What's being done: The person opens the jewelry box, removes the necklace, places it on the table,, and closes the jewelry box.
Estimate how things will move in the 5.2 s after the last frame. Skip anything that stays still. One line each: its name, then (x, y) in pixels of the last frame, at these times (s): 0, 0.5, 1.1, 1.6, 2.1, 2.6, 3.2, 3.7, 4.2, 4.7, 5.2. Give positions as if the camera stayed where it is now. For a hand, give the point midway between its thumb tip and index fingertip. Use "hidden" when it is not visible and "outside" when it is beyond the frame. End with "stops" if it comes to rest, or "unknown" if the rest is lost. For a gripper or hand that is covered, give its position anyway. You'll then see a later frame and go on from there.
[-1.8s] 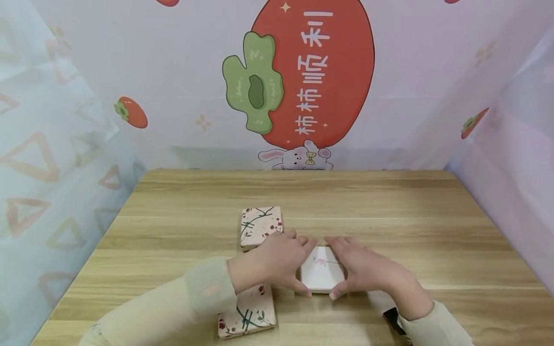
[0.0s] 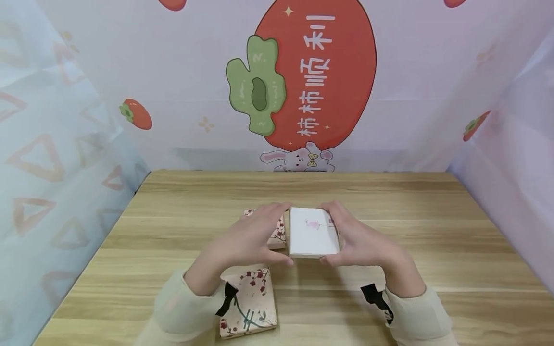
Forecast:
white box lid with pink flower: (313, 232) (309, 228) (306, 225) (306, 221) (308, 222) (311, 222) (311, 223) (309, 220) (315, 214) (312, 214) (304, 216)
white jewelry box base: (312, 257) (306, 254) (305, 253) (304, 249) (306, 250) hidden hidden hidden (299, 243) (294, 245) (290, 247)
left hand: (289, 234) (282, 229) (284, 230) (284, 225) (286, 227) (287, 227) (286, 228) (284, 223) (288, 223) (274, 209) (276, 217)
right hand: (314, 237) (310, 232) (307, 229) (305, 226) (308, 227) (311, 226) (312, 228) (310, 224) (316, 220) (312, 218) (305, 222)

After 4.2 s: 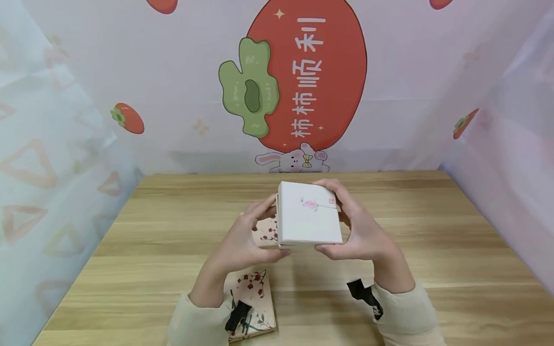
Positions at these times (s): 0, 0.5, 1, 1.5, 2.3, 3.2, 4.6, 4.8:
white box lid with pink flower: (310, 212) (306, 213) (299, 215) (304, 210) (343, 241) (337, 275) (341, 280) (341, 280)
white jewelry box base: (294, 242) (290, 244) (286, 246) (281, 237) (273, 214) (282, 222) stops
left hand: (283, 223) (269, 209) (272, 218) (271, 218) (249, 207) (258, 214) (257, 212) (262, 214)
right hand: (311, 219) (307, 218) (300, 221) (306, 215) (345, 243) (338, 277) (288, 212) (291, 213)

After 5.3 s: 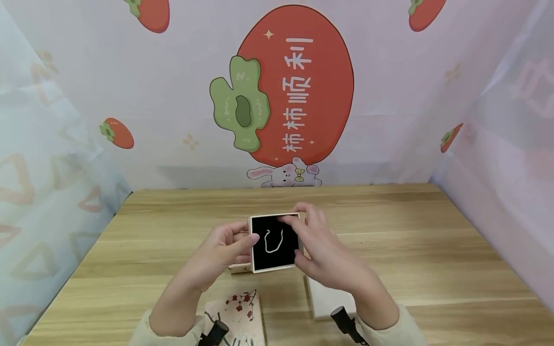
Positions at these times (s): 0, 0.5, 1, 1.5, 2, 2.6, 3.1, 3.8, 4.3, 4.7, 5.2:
white jewelry box base: (276, 242) (277, 244) (279, 246) (281, 247) (283, 251) (284, 268) (281, 274) (285, 291) (296, 293) (301, 299) (299, 298)
black square insert pad: (275, 242) (277, 244) (279, 245) (281, 244) (283, 245) (289, 236) (302, 226) (318, 213) (320, 216) (321, 217) (317, 220)
thin silver chain necklace: (274, 243) (277, 246) (282, 252) (280, 251) (283, 250) (289, 241) (302, 231) (320, 217) (322, 220) (322, 220) (319, 223)
left hand: (260, 234) (262, 236) (264, 239) (264, 238) (266, 240) (262, 256) (266, 269) (276, 274) (280, 277) (281, 281) (280, 246)
right hand: (283, 237) (286, 242) (290, 247) (285, 235) (289, 230) (296, 220) (310, 208) (331, 195) (332, 197) (333, 198) (328, 200)

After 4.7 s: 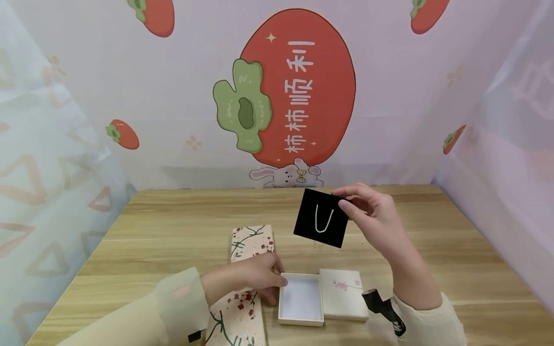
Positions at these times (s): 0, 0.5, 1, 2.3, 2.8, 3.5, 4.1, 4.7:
black square insert pad: (321, 218) (318, 221) (310, 228) (292, 230) (285, 232) (293, 241) stops
thin silver chain necklace: (323, 221) (320, 225) (311, 232) (292, 237) (286, 235) (301, 230) (307, 225) (313, 221)
left hand: (282, 281) (281, 246) (281, 220) (276, 225) (274, 228) (276, 236) stops
right hand: (333, 200) (328, 202) (318, 208) (288, 245) (290, 245) (303, 233) (314, 223) (326, 215)

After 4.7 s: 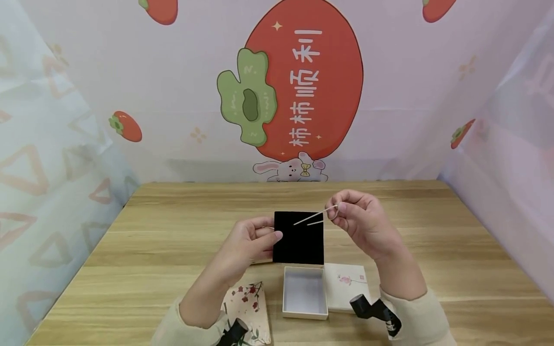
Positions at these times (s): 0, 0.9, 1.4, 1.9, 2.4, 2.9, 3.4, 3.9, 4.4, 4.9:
black square insert pad: (299, 237) (292, 231) (287, 225) (288, 226) (288, 227) (286, 227) (287, 229) (288, 235) (284, 234) (284, 236)
thin silver chain necklace: (319, 215) (324, 209) (328, 204) (333, 201) (341, 200) (354, 198) (361, 197) (364, 197) (372, 197) (372, 197)
left hand: (280, 232) (274, 226) (269, 221) (268, 222) (269, 222) (269, 221) (270, 223) (271, 229) stops
right hand: (333, 209) (346, 203) (353, 196) (361, 191) (376, 185) (401, 181) (417, 178) (417, 176) (438, 176) (437, 172)

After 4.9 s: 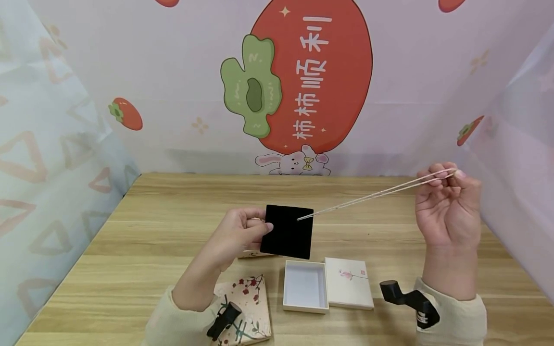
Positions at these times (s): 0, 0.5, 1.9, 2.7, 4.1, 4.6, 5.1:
black square insert pad: (287, 232) (285, 230) (275, 229) (273, 236) (276, 244) stops
thin silver chain necklace: (379, 194) (376, 193) (365, 188) (363, 189) (378, 204) stops
left hand: (271, 225) (269, 225) (257, 226) (255, 233) (261, 238) (259, 239) (256, 240)
right hand: (449, 170) (450, 170) (364, 140) (374, 154) (415, 204) (420, 208) unknown

